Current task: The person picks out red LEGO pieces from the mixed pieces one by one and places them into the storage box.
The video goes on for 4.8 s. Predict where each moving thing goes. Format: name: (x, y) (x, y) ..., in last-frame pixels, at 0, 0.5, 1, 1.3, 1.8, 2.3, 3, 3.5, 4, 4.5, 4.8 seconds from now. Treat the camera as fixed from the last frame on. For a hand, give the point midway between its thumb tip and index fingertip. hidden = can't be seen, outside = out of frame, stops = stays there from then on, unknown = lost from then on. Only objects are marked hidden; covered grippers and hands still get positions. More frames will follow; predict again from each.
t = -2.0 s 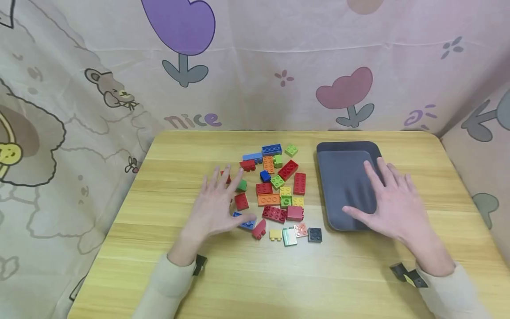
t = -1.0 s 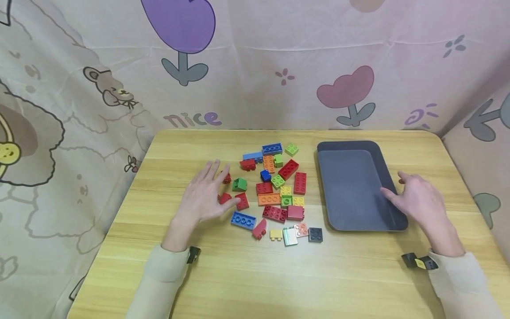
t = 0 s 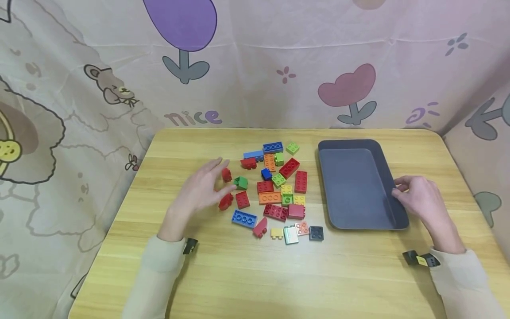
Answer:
small red brick: (249, 163) (249, 163) (249, 163) (249, 163) (250, 163) (251, 163) (252, 163) (252, 163) (252, 161) (264, 153) (275, 151)
left hand: (226, 175) (228, 163) (235, 160) (238, 161) (242, 164) (242, 167) (245, 171) (244, 170) (244, 167) (256, 160) (267, 158)

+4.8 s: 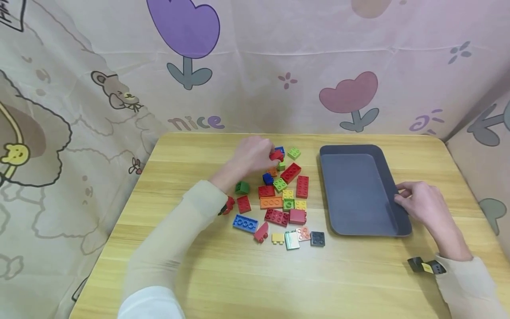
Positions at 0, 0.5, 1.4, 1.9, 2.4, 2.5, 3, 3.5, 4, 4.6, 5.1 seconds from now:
small red brick: (277, 155) (298, 159) (331, 164) (347, 166) (354, 168) (354, 168) (358, 169) (362, 169) (366, 167) (367, 165) (363, 165)
left hand: (268, 162) (291, 164) (326, 168) (341, 168) (348, 168) (348, 168) (354, 171) (357, 169) (361, 167) (365, 166) (364, 160)

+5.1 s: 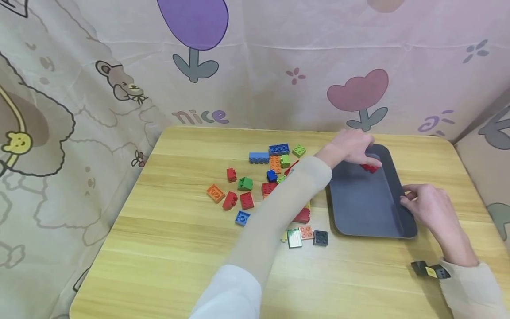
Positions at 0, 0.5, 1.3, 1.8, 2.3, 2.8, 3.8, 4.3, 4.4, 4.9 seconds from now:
long red brick: (291, 167) (291, 167) (291, 167) (291, 167) (291, 167) (297, 169) (297, 170) (299, 168) (299, 168) (303, 163)
left hand: (371, 160) (357, 155) (317, 154) (297, 166) (289, 175) (289, 176) (289, 175) (290, 173) (290, 173) (295, 168)

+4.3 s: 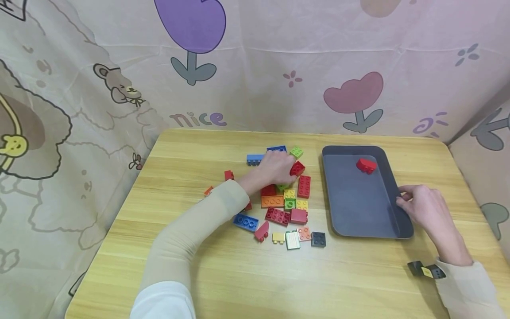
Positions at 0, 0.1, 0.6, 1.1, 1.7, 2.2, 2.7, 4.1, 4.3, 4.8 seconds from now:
long red brick: (296, 169) (296, 169) (300, 164) (307, 161) (322, 162) (332, 165) (340, 161) stops
left hand: (288, 175) (288, 174) (292, 169) (299, 165) (317, 164) (329, 165) (337, 163) (338, 161) (336, 162) (333, 162)

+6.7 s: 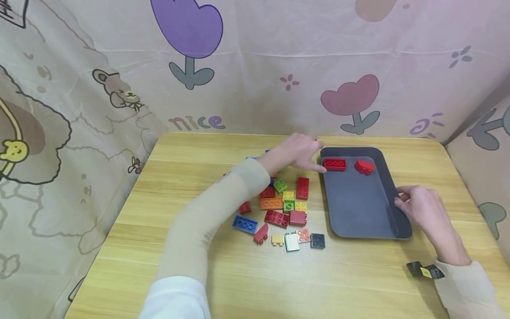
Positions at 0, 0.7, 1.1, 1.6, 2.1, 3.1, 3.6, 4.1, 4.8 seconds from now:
long red brick: (302, 188) (302, 188) (302, 188) (304, 188) (304, 189) (307, 183) (317, 179) (329, 181) (335, 180)
left hand: (320, 160) (310, 178) (305, 187) (303, 191) (302, 191) (304, 186) (313, 183) (325, 185) (332, 184)

